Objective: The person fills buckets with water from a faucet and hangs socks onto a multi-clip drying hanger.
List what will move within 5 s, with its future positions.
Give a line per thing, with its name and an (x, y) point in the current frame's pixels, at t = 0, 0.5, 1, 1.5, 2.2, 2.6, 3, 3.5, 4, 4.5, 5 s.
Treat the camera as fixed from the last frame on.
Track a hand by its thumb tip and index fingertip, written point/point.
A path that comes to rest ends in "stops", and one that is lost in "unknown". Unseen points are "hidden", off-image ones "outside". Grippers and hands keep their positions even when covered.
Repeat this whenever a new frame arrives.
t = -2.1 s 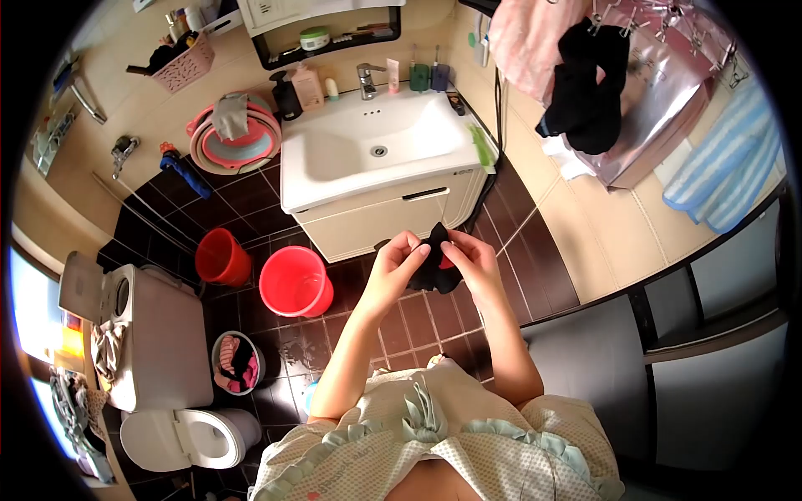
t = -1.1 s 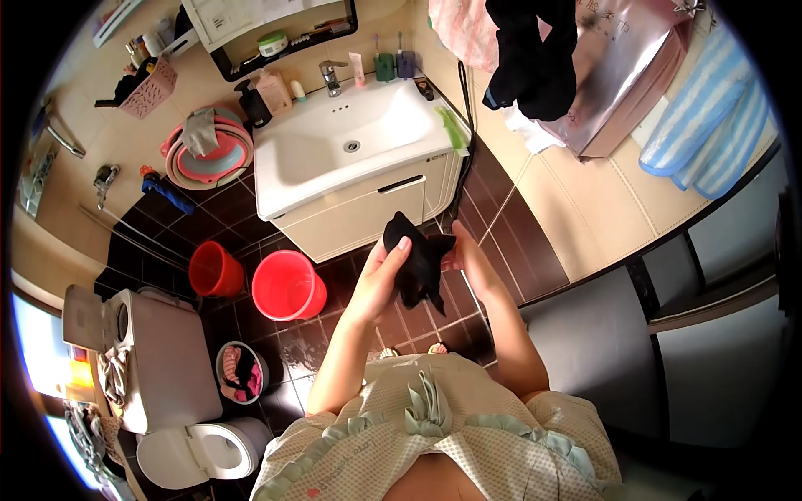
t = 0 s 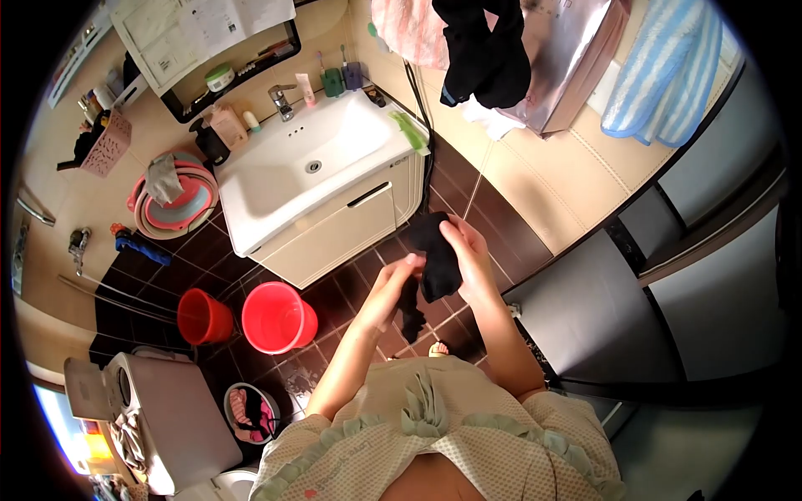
black sock with red heart: (437, 254) (431, 243) (453, 233) (471, 242) (495, 205) (553, 155) (563, 81) (618, 54) (624, 39) (655, 37) (647, 24)
black sock with red heart: (410, 313) (408, 295) (432, 306) (426, 318) (452, 203) (465, 182) (502, 135) (561, 88) (577, 78) (607, 69) (606, 69)
left hand: (412, 257)/(426, 267) (399, 233)/(397, 229) (423, 246)/(432, 262) (437, 289)/(449, 271) (484, 177)/(486, 164) (523, 126)/(517, 103) (564, 49)/(566, 46) (630, 42)/(622, 32) (638, 18)/(630, 12) (671, 13)/(662, 5) outside
right hand: (445, 223)/(434, 219) (456, 224)/(461, 198) (472, 214)/(477, 191) (493, 209)/(500, 184) (514, 230)/(504, 207) (563, 115)/(563, 117) (654, 14)/(668, 8) unknown

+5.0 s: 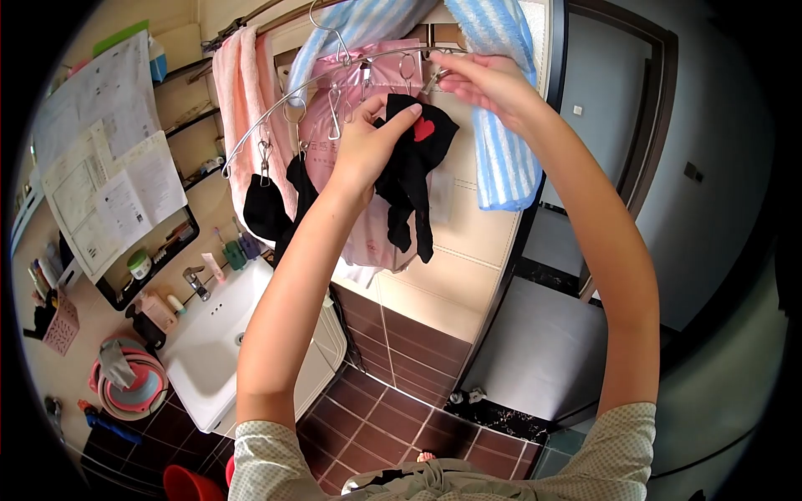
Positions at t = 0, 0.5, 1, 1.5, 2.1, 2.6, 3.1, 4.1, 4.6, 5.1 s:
black sock with red heart: (422, 148) (424, 146) (401, 154) (398, 185) (394, 182) (397, 175) (403, 172) (409, 166) (406, 163) (408, 171)
black sock with red heart: (397, 219) (398, 218) (388, 219) (368, 254) (352, 245) (360, 244) (347, 235) (375, 246) (375, 240) (375, 248)
metal multi-clip drying hanger: (351, 66) (355, 67) (342, 72) (325, 73) (321, 74) (330, 73) stops
left hand: (420, 110)/(415, 108) (427, 108)/(425, 109) (404, 108)/(405, 120) (403, 121)/(413, 137) (400, 133)/(406, 141) (392, 151)/(396, 142) (396, 138)/(395, 136) (405, 127)/(405, 121) (410, 128)/(399, 123) (400, 140)/(396, 135)
right hand: (435, 62)/(441, 69) (434, 68)/(446, 75) (484, 61)/(475, 82) (433, 107)/(439, 111) (398, 96)/(404, 117) (418, 89)/(418, 102) (419, 92)/(420, 104) (419, 91)/(425, 102) (440, 109)/(440, 102) (495, 115)/(458, 125)

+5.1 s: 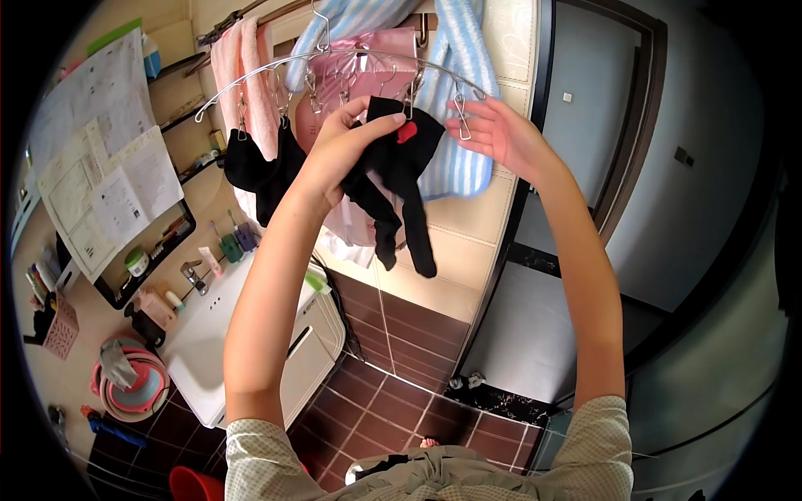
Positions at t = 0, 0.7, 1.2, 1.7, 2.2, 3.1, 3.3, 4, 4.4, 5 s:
black sock with red heart: (405, 153) (427, 141) stops
black sock with red heart: (378, 219) (396, 251) (426, 267) (406, 305) (415, 320) (407, 345) (397, 346) (401, 345) (440, 337) (442, 309)
metal multi-clip drying hanger: (336, 59) (347, 73) stops
left hand: (401, 118)/(396, 114) (381, 228)/(383, 169) (372, 264)/(387, 266) (360, 282)/(364, 284) (365, 320)/(405, 337) (379, 328)/(387, 333) (356, 327)/(367, 325) (366, 330)/(379, 323) (379, 336)/(422, 338) (439, 277)/(439, 249)
right hand: (487, 96)/(453, 106) (400, 259)/(397, 233) (439, 238)/(433, 236) (433, 281)/(425, 276) (429, 286)/(419, 278) (423, 321)/(416, 320) (416, 324)/(403, 320) (419, 330)/(413, 311) (447, 324)/(428, 306) (472, 324)/(456, 307)

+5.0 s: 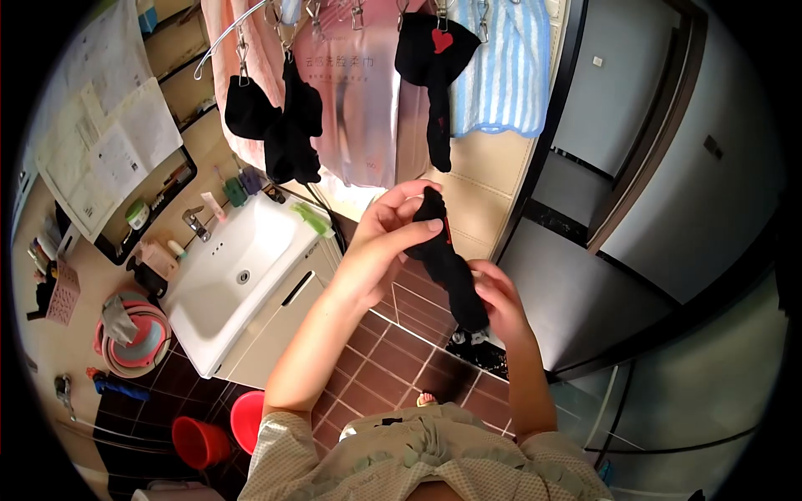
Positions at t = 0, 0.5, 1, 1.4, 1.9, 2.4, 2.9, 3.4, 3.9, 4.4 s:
black sock with red heart: (446, 263) (451, 211) (441, 143) (445, 134) (457, 121) (460, 130) (464, 133) (484, 98) stops
metal multi-clip drying hanger: (345, 10) (345, 10) (345, 10) outside outside outside outside outside outside hidden
left hand: (440, 226)/(442, 191) (458, 175)/(462, 131) (458, 86)/(456, 88) (461, 69)/(460, 70) (483, 52)/(480, 53) (477, 59)/(477, 58) (478, 60)/(477, 58) (342, 166)/(345, 148) (267, 367)/(268, 359) outside/(293, 500)
right hand: (477, 285)/(461, 262) (467, 178)/(467, 163) (502, 17)/(501, 25) outside/(486, 19) (487, 12)/(481, 30) (493, 16)/(483, 31) (483, 34)/(476, 54) (496, 131)/(484, 120) (300, 346)/(288, 346) (299, 492)/(289, 494)

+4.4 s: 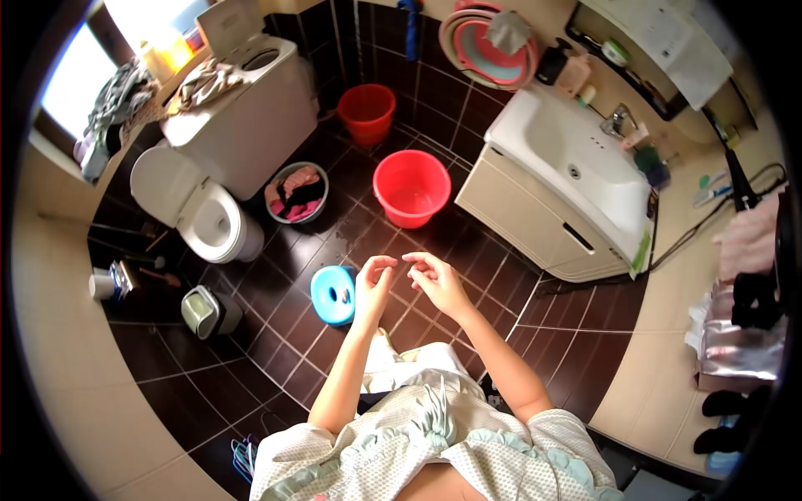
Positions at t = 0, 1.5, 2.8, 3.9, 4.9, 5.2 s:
thin gray socks: (343, 296) (332, 289) (296, 240) (335, 187) (521, 205) (580, 200)
left hand: (392, 269)/(394, 261) (339, 307)/(334, 304) (281, 255)/(274, 254) (328, 179)/(317, 183) (498, 201)/(502, 205) (558, 191)/(560, 191)
right hand: (413, 273)/(406, 258) (349, 292)/(337, 287) (322, 230)/(320, 224) (364, 182)/(364, 175) (523, 213)/(526, 204) (559, 227)/(578, 217)

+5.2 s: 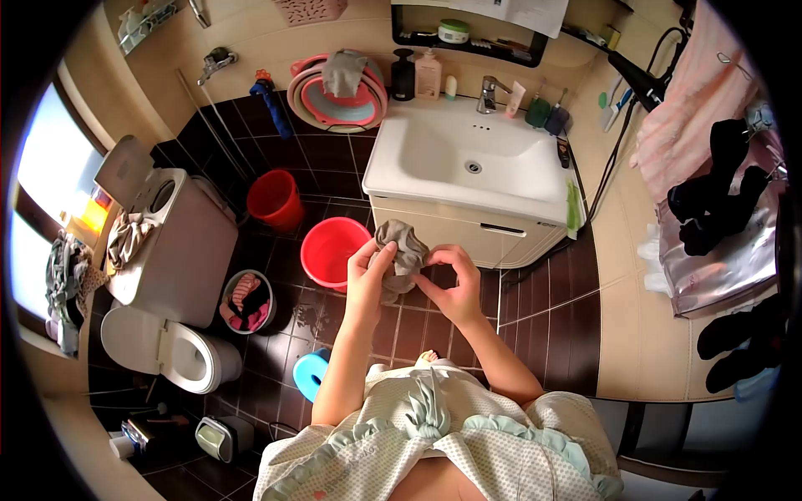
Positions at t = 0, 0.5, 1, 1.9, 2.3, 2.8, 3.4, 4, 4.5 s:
thin gray socks: (401, 253) (436, 253) (447, 254) (498, 310) (547, 346) (550, 358) (563, 356) (551, 364) (551, 352)
left hand: (393, 244)/(398, 241) (424, 229)/(427, 234) (436, 235)/(443, 234) (493, 309)/(494, 304) (546, 340)/(544, 338) (566, 317)/(558, 322) (562, 350)/(554, 353) (553, 356)/(552, 357) (558, 349)/(556, 347)
right hand: (419, 272)/(431, 254) (467, 269)/(473, 265) (470, 270)/(476, 249) (496, 324)/(512, 313) (564, 346)/(575, 348) (568, 353)/(561, 350) (595, 346)/(593, 342) (589, 347)/(586, 339) (571, 364)/(574, 362)

